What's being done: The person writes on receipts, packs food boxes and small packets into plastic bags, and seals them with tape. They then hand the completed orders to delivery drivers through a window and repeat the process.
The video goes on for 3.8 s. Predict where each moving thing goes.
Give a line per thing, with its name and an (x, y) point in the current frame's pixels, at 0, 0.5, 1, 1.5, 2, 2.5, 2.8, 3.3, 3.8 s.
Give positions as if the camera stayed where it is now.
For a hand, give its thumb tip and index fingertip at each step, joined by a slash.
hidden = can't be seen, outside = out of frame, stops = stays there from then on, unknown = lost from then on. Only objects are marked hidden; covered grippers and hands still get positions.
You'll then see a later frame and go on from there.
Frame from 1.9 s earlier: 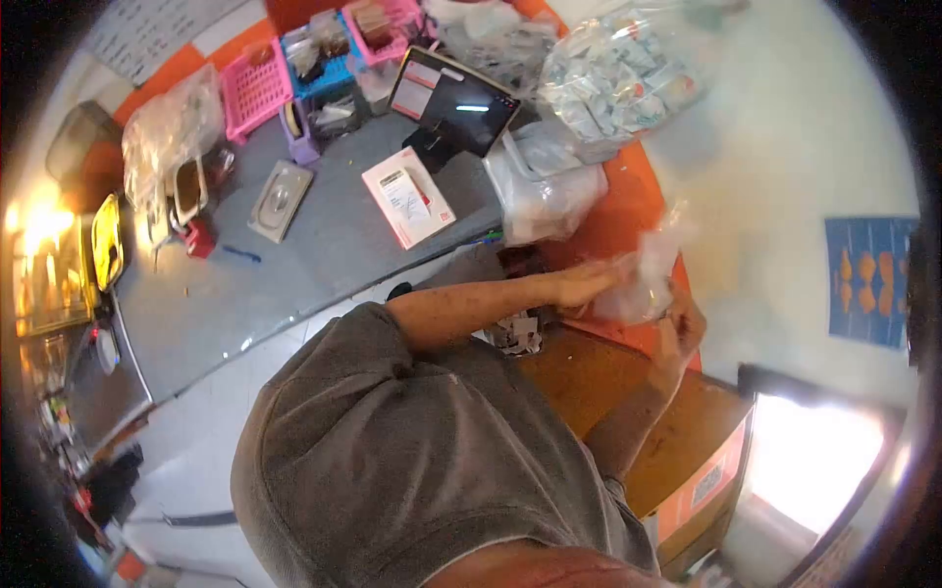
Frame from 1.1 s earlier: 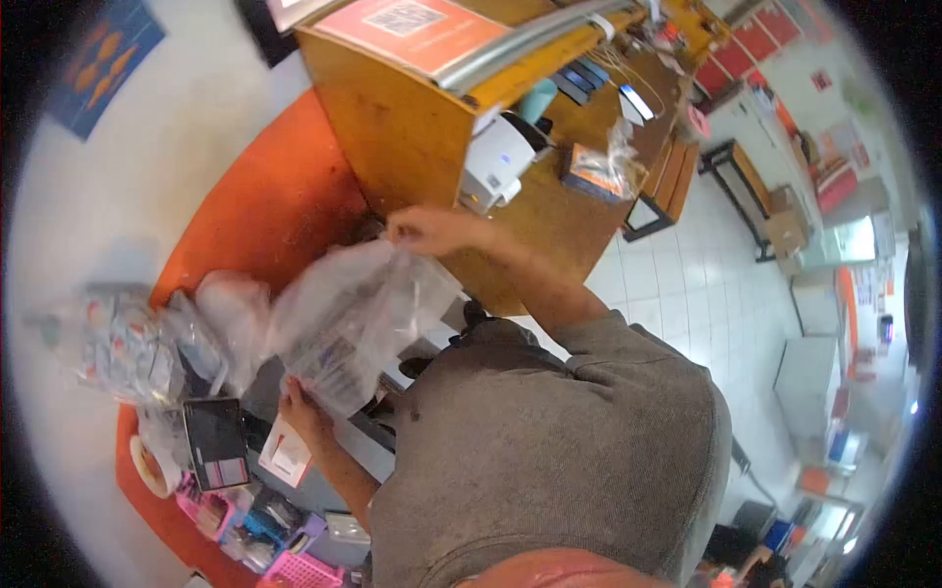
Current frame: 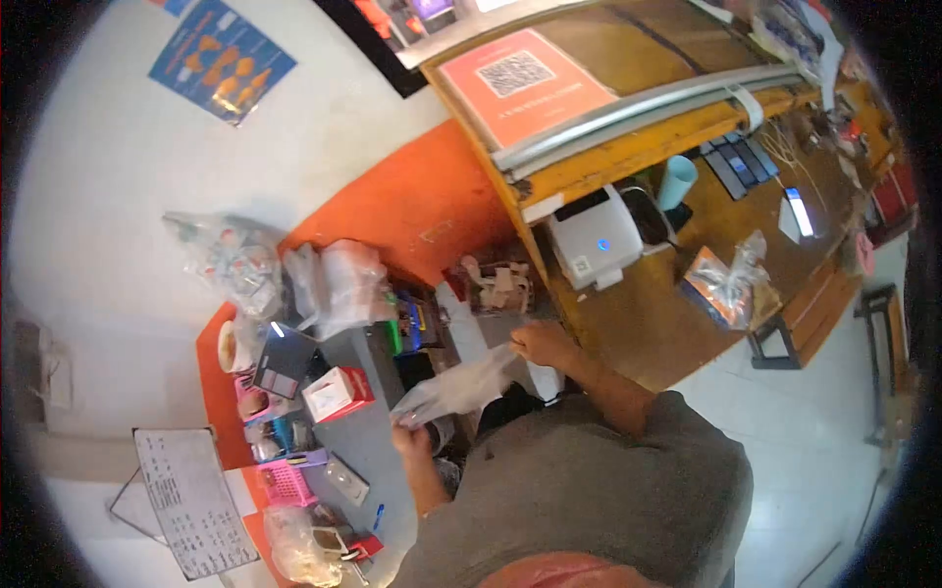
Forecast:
clear plastic bag: (456, 388) (478, 379) (425, 389) (415, 478) (359, 486) (366, 477) (348, 481) (341, 466) (320, 465)
left hand: (398, 409)/(398, 410) (448, 429)/(439, 421) (423, 446)/(420, 441) (354, 522)/(359, 502) (368, 510)/(373, 508) (380, 510)/(388, 508) (364, 503)/(351, 516) (358, 470)/(348, 472) (281, 435)/(283, 434)
right hand: (514, 351)/(522, 344) (489, 390)/(474, 374) (475, 374)/(474, 364) (459, 417)/(463, 420) (328, 445)/(325, 438) (357, 487)/(347, 487) (276, 414)/(277, 412) (284, 405)/(271, 411) (244, 402)/(246, 397)

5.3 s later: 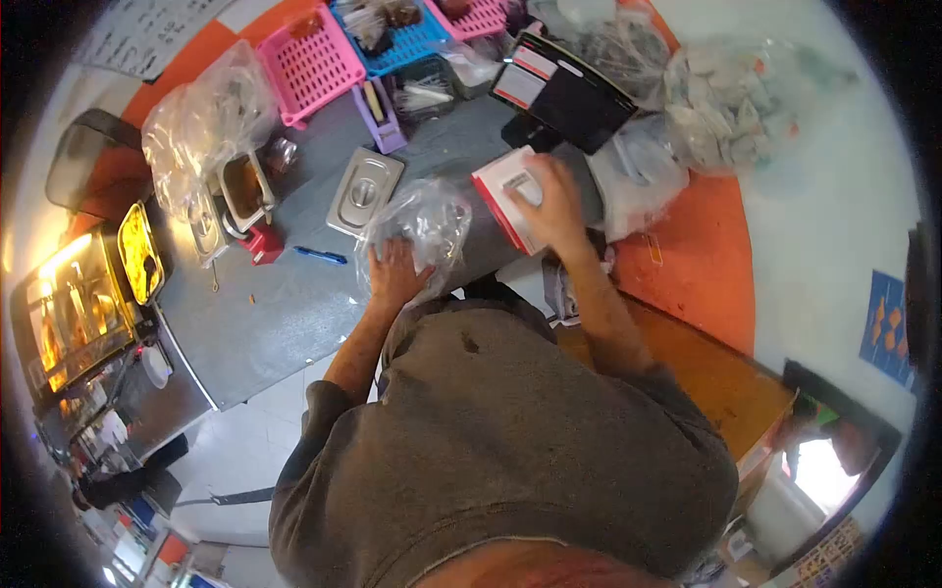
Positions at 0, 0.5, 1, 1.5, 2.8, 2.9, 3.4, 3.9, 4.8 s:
clear plastic bag: (417, 235) (415, 245) (384, 245) (412, 286) (387, 291) (392, 283) (401, 241) (437, 244) (376, 233)
stack of red and white food boxes: (515, 197) (517, 199) (461, 242) (428, 230) (410, 274) (412, 268) (410, 249) (454, 242) (387, 221)
left hand: (423, 264)/(408, 242) (523, 206)/(505, 198) (367, 279)/(335, 282) (390, 276)/(412, 282) (331, 319)/(324, 329) (329, 299)/(318, 309) (384, 281)/(366, 242) (420, 257)/(439, 218) (364, 225)/(356, 228)
right hand: (510, 193)/(529, 160) (536, 209)/(536, 201) (505, 261)/(479, 248) (426, 251)/(431, 232) (412, 257)/(424, 268) (405, 262)/(415, 266) (411, 300)/(407, 225) (354, 276)/(351, 258) (440, 119)/(433, 122)

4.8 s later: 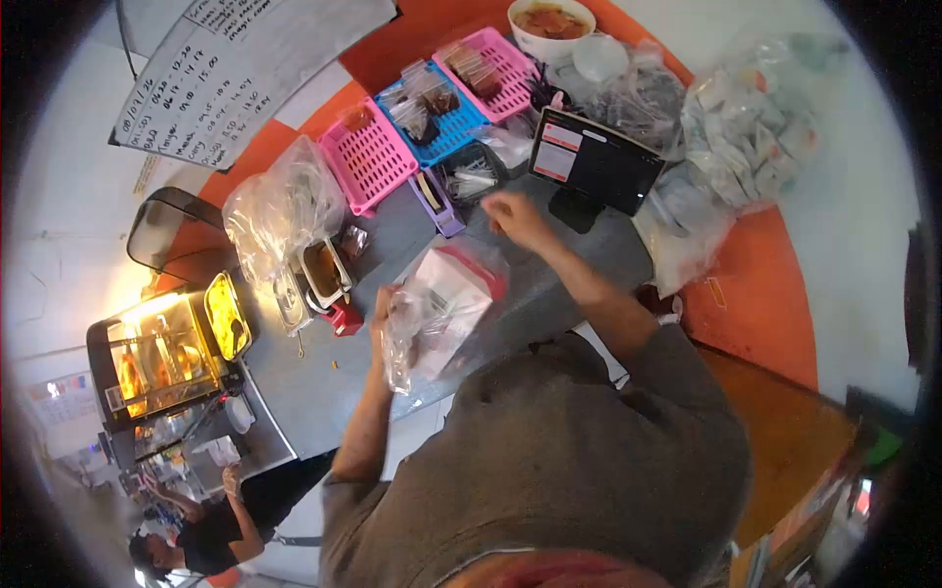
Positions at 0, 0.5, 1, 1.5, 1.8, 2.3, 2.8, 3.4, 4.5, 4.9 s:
clear plastic bag: (439, 313) (486, 309) (491, 325) (490, 331) (485, 329) (482, 330) (487, 330) (485, 330) (488, 322) (488, 322)
stack of red and white food boxes: (449, 301) (493, 306) (495, 323) (494, 331) (494, 328) (491, 330) (494, 331) (492, 332) (496, 321) (496, 321)
left hand: (423, 311)/(417, 312) (480, 316)/(462, 313) (461, 342)/(468, 328) (471, 337)/(474, 330) (477, 336)/(478, 335) (478, 337)/(479, 338) (483, 334)/(484, 330) (478, 331)/(479, 327) (579, 422)/(578, 424) (694, 453)/(690, 452)
right hand: (483, 208)/(480, 210) (456, 175)/(458, 173) (487, 301)/(487, 302) (491, 356)/(490, 350) (491, 331)/(496, 324) (492, 329)/(494, 328) (488, 336)/(490, 330) (479, 347)/(492, 343) (781, 581)/(790, 582) (797, 541)/(804, 537)

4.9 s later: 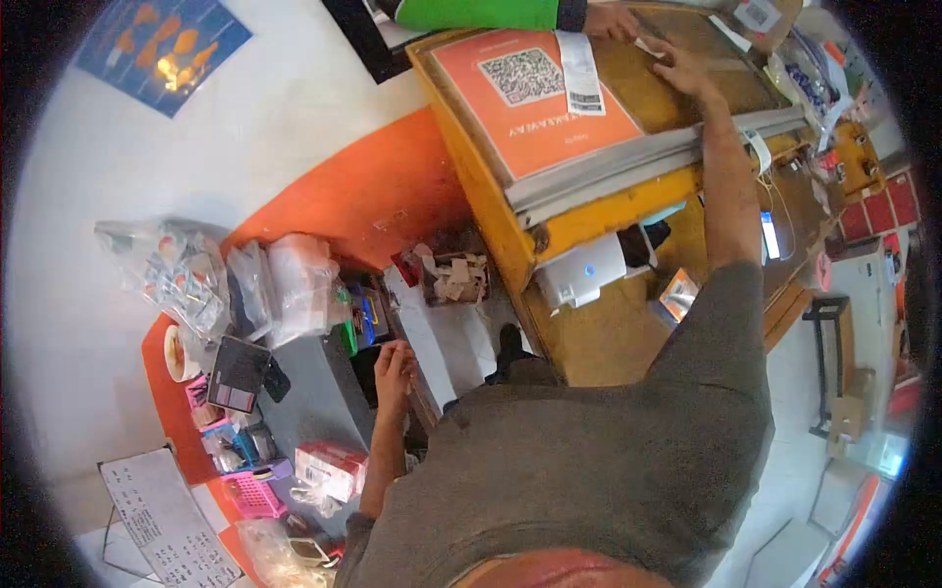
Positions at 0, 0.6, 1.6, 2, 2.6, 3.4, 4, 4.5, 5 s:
white printed receipt: (649, 49) (666, 67) (650, 57) (663, 51) (710, 72) (248, 398) (309, 560) (370, 577) (371, 577)
white printed receipt: (580, 72) (580, 72) (580, 72) (567, 56) (605, 91) (298, 360) (352, 571) (400, 586) (405, 585)
left hand: (399, 346)/(405, 346) (430, 314)/(422, 301) (689, 125)/(658, 64) (662, 72)/(615, 33) (604, 85)/(608, 78) (283, 385)/(269, 372) (304, 558)/(301, 548) (363, 577)/(365, 571) (364, 578)/(368, 571)
right hand: (651, 57)/(647, 43) (668, 60)/(667, 33) (699, 78)/(700, 75) (704, 88)/(704, 83) (734, 73)/(730, 56) (207, 366)/(162, 264) (285, 561)/(274, 553) (337, 560)/(335, 553) (350, 550)/(352, 545)

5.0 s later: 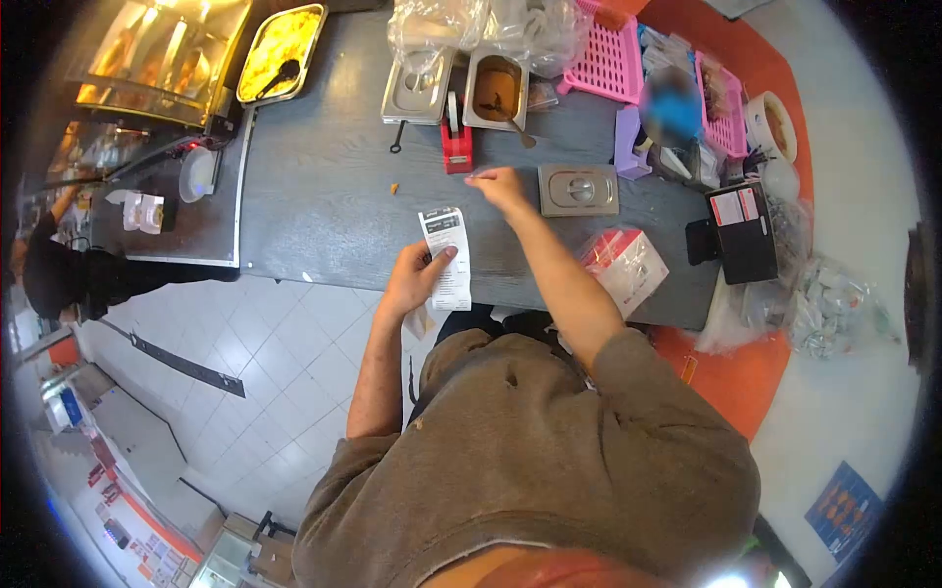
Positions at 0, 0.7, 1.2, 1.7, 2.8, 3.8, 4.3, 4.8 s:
clear plastic bag: (620, 270) (620, 270) (620, 270) (620, 270) (620, 270) (728, 478) (689, 581) (690, 576)
stack of red and white food boxes: (626, 270) (626, 270) (626, 270) (626, 270) (626, 270) (729, 473) (689, 583) (688, 577)
white printed receipt: (446, 259) (656, 323) (645, 320) (636, 297) (639, 294) (749, 496) hidden hidden
white printed receipt: (418, 320) (588, 334) (594, 344) (568, 358) (585, 346) (590, 314) (653, 389) (658, 338)
left hand: (453, 251)/(457, 252) (658, 317)/(654, 307) (656, 318)/(657, 309) (617, 320)/(608, 314) (607, 324)/(594, 327) (624, 292)/(609, 273) (675, 385)/(681, 364) (666, 343)/(671, 317)
right hand: (470, 180)/(476, 186) (700, 308)/(697, 301) (668, 290)/(663, 281) (663, 233)/(676, 230) (621, 332)/(612, 339) (738, 516)/(751, 504) outside (740, 522)/(758, 499)

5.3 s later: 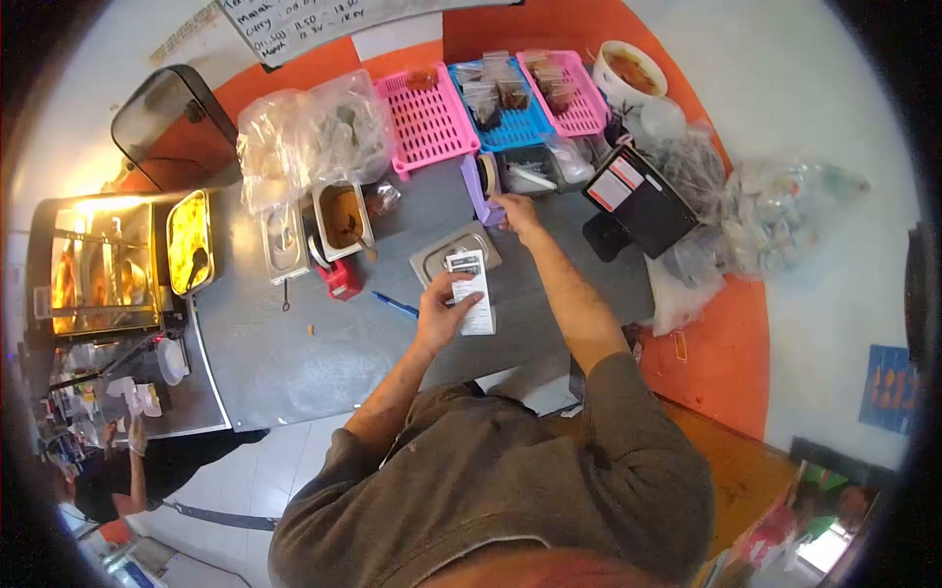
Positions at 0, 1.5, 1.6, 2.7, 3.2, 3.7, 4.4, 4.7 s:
white printed receipt: (471, 291) (470, 263) (475, 262) outside (581, 571) outside (799, 516) (801, 510)
bagged orange and dark blue food box: (591, 582) (591, 582) (591, 582) (591, 582) (586, 577) outside (794, 512) (796, 508)
left hand: (479, 294)/(473, 278) (459, 260)/(462, 245) (465, 259)/(464, 236) (610, 576)/(610, 574) (606, 560)/(607, 556) outside outside outside
right hand: (495, 193)/(493, 198) (510, 222)/(512, 226) (514, 223)/(515, 228) outside (559, 584)/(555, 582) outside (793, 534)/(792, 525) (790, 536)/(777, 544)

